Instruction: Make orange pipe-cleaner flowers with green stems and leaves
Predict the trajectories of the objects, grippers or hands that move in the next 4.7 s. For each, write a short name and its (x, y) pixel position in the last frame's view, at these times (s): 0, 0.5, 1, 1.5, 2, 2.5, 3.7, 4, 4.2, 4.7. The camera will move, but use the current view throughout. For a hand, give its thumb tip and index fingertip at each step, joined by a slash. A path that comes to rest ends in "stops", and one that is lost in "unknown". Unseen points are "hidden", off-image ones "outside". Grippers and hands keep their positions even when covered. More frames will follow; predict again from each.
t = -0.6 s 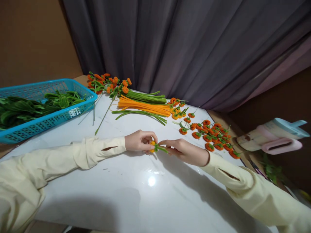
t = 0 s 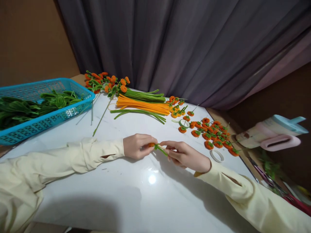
thin wooden stick: (170, 151) (169, 150) (169, 149) (168, 149) (168, 153) (170, 142) (176, 145) stops
left hand: (152, 148)/(158, 146) (150, 150)/(158, 149) (150, 148)/(159, 147) (151, 152)/(158, 150) (153, 153)/(158, 154) (155, 143)/(156, 139) (160, 158)/(157, 149) (161, 159)/(158, 150) (161, 158)/(159, 149) (155, 153)/(159, 142)
right hand: (164, 150)/(159, 151) (163, 151)/(156, 148) (164, 150)/(156, 149) (165, 151)/(158, 151) (164, 155)/(160, 154) (167, 142)/(165, 142) (164, 153)/(164, 153) (166, 153)/(164, 155) (169, 153)/(164, 155) (163, 151)/(164, 152)

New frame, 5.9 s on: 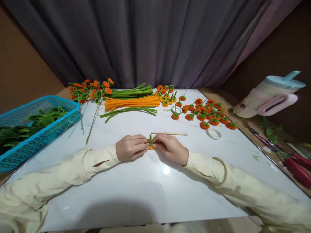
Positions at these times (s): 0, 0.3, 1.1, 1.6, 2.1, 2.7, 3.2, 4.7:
orange pipe-cleaner flower with green sepals: (151, 144) (151, 146) (150, 145) (148, 145) (151, 146) (150, 144) (150, 145) (150, 150)
left hand: (146, 149)/(150, 148) (146, 151)/(150, 151) (149, 150)/(149, 148) (151, 148)/(154, 142) (148, 145)/(152, 143) (151, 150)/(151, 141) (152, 150)/(150, 144) (150, 150)/(150, 145)
right hand: (154, 143)/(154, 145) (155, 145)/(153, 146) (155, 148)/(155, 148) (155, 144)/(154, 147) (160, 148)/(157, 146) stops

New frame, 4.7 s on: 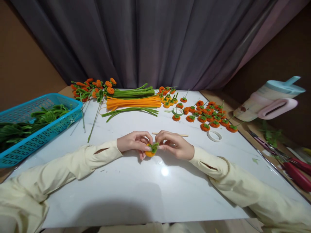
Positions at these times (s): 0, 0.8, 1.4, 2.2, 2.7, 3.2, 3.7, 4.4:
orange pipe-cleaner flower with green sepals: (152, 150) (150, 155) (151, 153) (150, 154) (150, 156) (151, 154) stops
left hand: (152, 150)/(151, 145) (147, 154)/(152, 149) (150, 152)/(153, 147) (149, 154)/(153, 150) (149, 156)/(152, 151) (151, 155)/(151, 148) (151, 154)/(152, 147) (151, 152)/(153, 146)
right hand: (159, 147)/(158, 147) (155, 153)/(155, 154) (157, 149)/(157, 150) (155, 149)/(155, 148) (156, 153)/(153, 151) (157, 151)/(155, 152) (159, 150)/(155, 152) (161, 149)/(156, 150)

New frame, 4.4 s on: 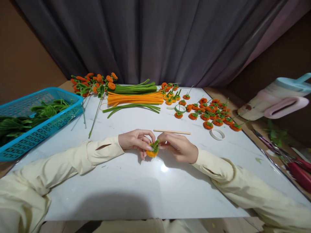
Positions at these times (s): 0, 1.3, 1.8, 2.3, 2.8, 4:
orange pipe-cleaner flower with green sepals: (153, 150) (154, 148) (154, 144) (155, 145) (155, 145) (155, 139)
left hand: (153, 150)/(154, 143) (156, 149)/(154, 143) (157, 145)/(155, 139) (157, 148)/(155, 141) (155, 148)/(154, 144) (153, 140)/(157, 134)
right hand: (163, 146)/(158, 147) (162, 139)/(158, 140) (162, 141)/(161, 138) (158, 141)/(159, 143) (157, 140)/(159, 143) (159, 135)/(159, 135)

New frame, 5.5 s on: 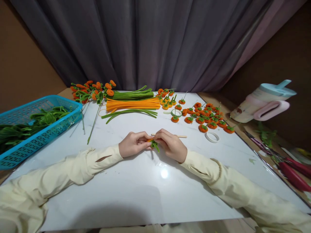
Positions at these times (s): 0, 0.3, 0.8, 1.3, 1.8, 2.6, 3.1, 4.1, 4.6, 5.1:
left hand: (153, 145)/(153, 142) (152, 141)/(154, 136) (153, 147)/(153, 141) (153, 149)/(153, 142) (154, 151)/(153, 145) (155, 151)/(153, 145) (154, 153)/(153, 146) (153, 140)/(153, 136) (153, 148)/(154, 140) (151, 147)/(154, 142)
right hand: (158, 140)/(154, 142) (162, 139)/(157, 140) (159, 145)/(156, 148) (161, 145)/(155, 148) (159, 147)/(156, 151) (159, 146)/(157, 147) (161, 149)/(156, 151) (156, 143)/(158, 146) (158, 146)/(157, 148) (158, 148)/(158, 151)

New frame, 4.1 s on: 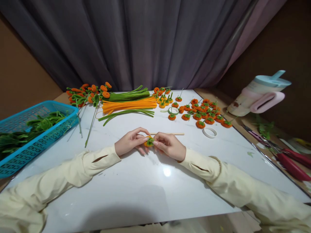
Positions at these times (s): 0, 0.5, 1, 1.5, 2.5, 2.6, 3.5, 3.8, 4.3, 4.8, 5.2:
left hand: (150, 139)/(150, 135) (150, 147)/(151, 139) (148, 146)/(152, 141) (148, 144)/(151, 140) (149, 145)/(150, 141) (148, 145)/(150, 142) (148, 145)/(152, 139) (146, 144)/(148, 138) (147, 143)/(148, 139) (149, 142)/(148, 139) (150, 145)/(149, 141)

